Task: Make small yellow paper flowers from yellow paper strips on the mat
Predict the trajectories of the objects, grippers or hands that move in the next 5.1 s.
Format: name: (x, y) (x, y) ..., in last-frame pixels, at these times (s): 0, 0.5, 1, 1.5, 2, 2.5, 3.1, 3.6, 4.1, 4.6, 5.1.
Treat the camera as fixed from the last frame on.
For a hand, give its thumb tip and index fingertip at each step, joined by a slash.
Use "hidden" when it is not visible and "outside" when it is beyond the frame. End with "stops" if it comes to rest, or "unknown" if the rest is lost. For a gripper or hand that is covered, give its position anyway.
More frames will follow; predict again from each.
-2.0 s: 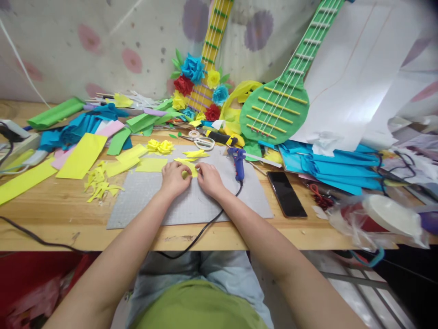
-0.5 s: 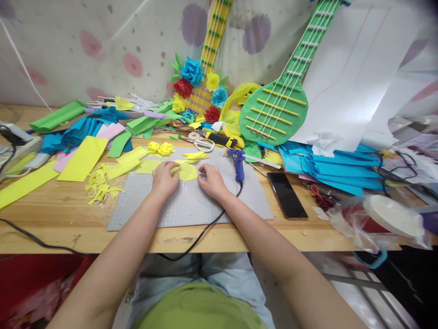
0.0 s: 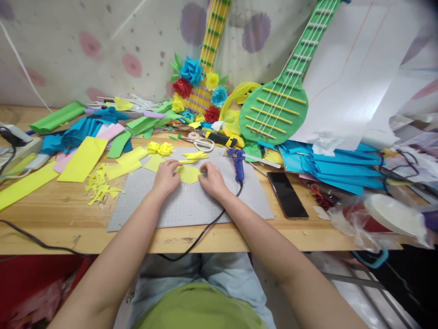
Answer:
yellow paper piece: (188, 174) (192, 174) (191, 171) (194, 173) (195, 171) (196, 171) (196, 170) (197, 171) (199, 170) (196, 172) (202, 172)
flat yellow paper rectangle: (154, 164) (163, 165) (162, 167) (156, 173) stops
left hand: (176, 173)/(183, 166) (182, 171)/(183, 167) (187, 169)/(180, 167) (185, 173)/(184, 168) (191, 179)/(192, 180) (191, 180)/(191, 180) (195, 178)/(193, 178) (196, 178)/(194, 177) (198, 177)/(195, 177) (180, 178)/(188, 171) (193, 180)/(199, 178)
right hand: (202, 176)/(201, 171) (207, 174)/(203, 166) (202, 180)/(193, 173) (204, 179)/(198, 179) (200, 176)/(201, 178) (200, 176)/(202, 177) (199, 176)/(202, 176) (199, 177)/(202, 174) (202, 176)/(204, 169) (212, 175)/(205, 169) (214, 175)/(205, 176)

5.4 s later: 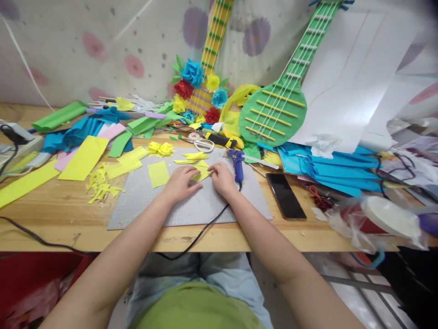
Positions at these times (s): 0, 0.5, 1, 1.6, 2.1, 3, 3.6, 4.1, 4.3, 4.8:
left hand: (201, 185)/(201, 175) (199, 183)/(202, 174) (196, 180)/(198, 181) (199, 180)/(203, 169) (201, 179)/(200, 164) (199, 178)/(198, 179) (196, 179)/(199, 177) (193, 181)/(199, 178) (188, 182)/(199, 176) (183, 178)/(193, 166)
right hand: (216, 173)/(207, 172) (209, 174)/(206, 165) (208, 173)/(204, 166) (208, 178)/(202, 171) (206, 180)/(203, 172) (207, 179)/(203, 173) (207, 179)/(202, 174) (205, 180)/(202, 171) (209, 180)/(203, 171) (203, 180)/(197, 172)

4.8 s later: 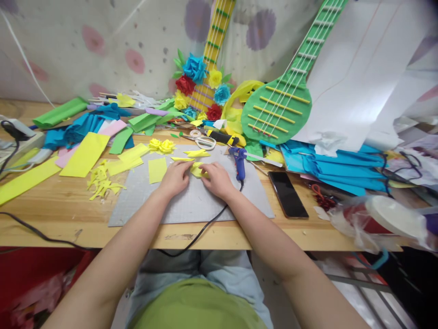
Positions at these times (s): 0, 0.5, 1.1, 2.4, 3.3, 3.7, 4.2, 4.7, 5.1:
left hand: (184, 175)/(194, 163) (189, 176)/(195, 164) (190, 175)/(194, 168) (193, 172)/(195, 172) (185, 174)/(194, 171) (183, 168)/(188, 165) (182, 165)/(186, 164) (184, 175)/(190, 169) (181, 175)/(189, 168)
right hand: (204, 178)/(199, 170) (211, 172)/(202, 168) (207, 175)/(204, 168) (204, 172)/(202, 173) (211, 173)/(205, 168) (209, 173)/(204, 170) stops

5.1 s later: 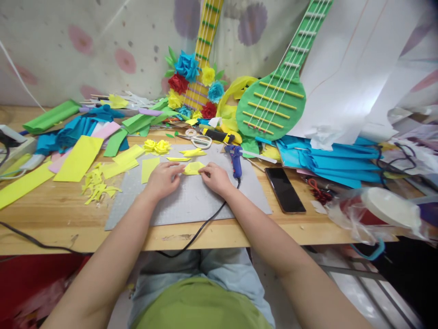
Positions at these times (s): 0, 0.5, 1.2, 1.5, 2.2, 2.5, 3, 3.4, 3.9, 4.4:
yellow paper piece: (193, 169) (193, 169) (199, 173) (199, 175) (198, 161) (197, 162) (200, 167) stops
left hand: (177, 176)/(185, 168) (176, 171)/(181, 157) (197, 165)/(201, 162) (198, 168)/(201, 168) (198, 167)/(199, 162) (197, 169)/(198, 164) (191, 176)/(196, 167) (189, 173)/(193, 170) (192, 176)/(195, 171) (191, 173)/(190, 166)
right hand: (203, 173)/(198, 172) (207, 172)/(200, 163) (214, 170)/(212, 155) (216, 169)/(215, 153) (207, 172)/(201, 156) (211, 172)/(203, 155) (211, 173)/(206, 157) (208, 175)/(204, 159) (207, 174)/(203, 162) (206, 172)/(205, 160)

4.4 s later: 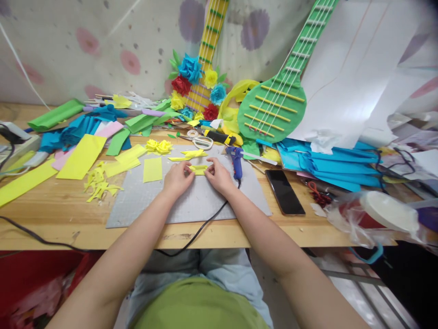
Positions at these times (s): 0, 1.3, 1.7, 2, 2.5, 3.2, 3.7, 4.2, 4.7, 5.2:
left hand: (192, 173)/(191, 166) (194, 173)/(195, 175) (196, 172)/(195, 173) (191, 173)/(194, 173) (194, 165)/(192, 165) (192, 172)/(193, 171) (191, 172)/(197, 173) (199, 175)/(200, 173) (207, 171)/(204, 174) (204, 173)/(204, 175)
right hand: (207, 172)/(206, 161) (204, 171)/(203, 169) (204, 173)/(203, 169) (211, 172)/(207, 167) (211, 172)/(206, 171) (205, 171)/(204, 167) (209, 172)/(205, 172) (212, 171)/(207, 170) (210, 169)/(207, 166) (205, 166)/(210, 158)

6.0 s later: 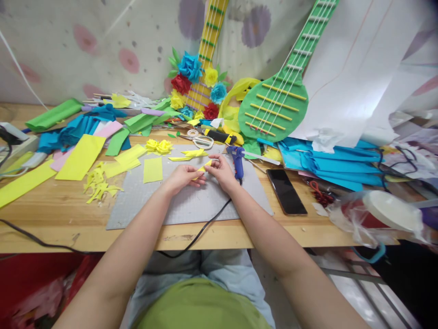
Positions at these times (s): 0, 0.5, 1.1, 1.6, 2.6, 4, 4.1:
left hand: (207, 172)/(204, 176) (209, 171)/(206, 175) (208, 172)/(204, 175) (208, 169)/(205, 173) (197, 165)/(188, 177) (187, 166)/(180, 161) (181, 164)/(178, 159)
right hand: (205, 167)/(211, 158) (206, 163)/(212, 156) (213, 155)/(213, 155) (203, 164)/(209, 160) (211, 159)/(218, 157) stops

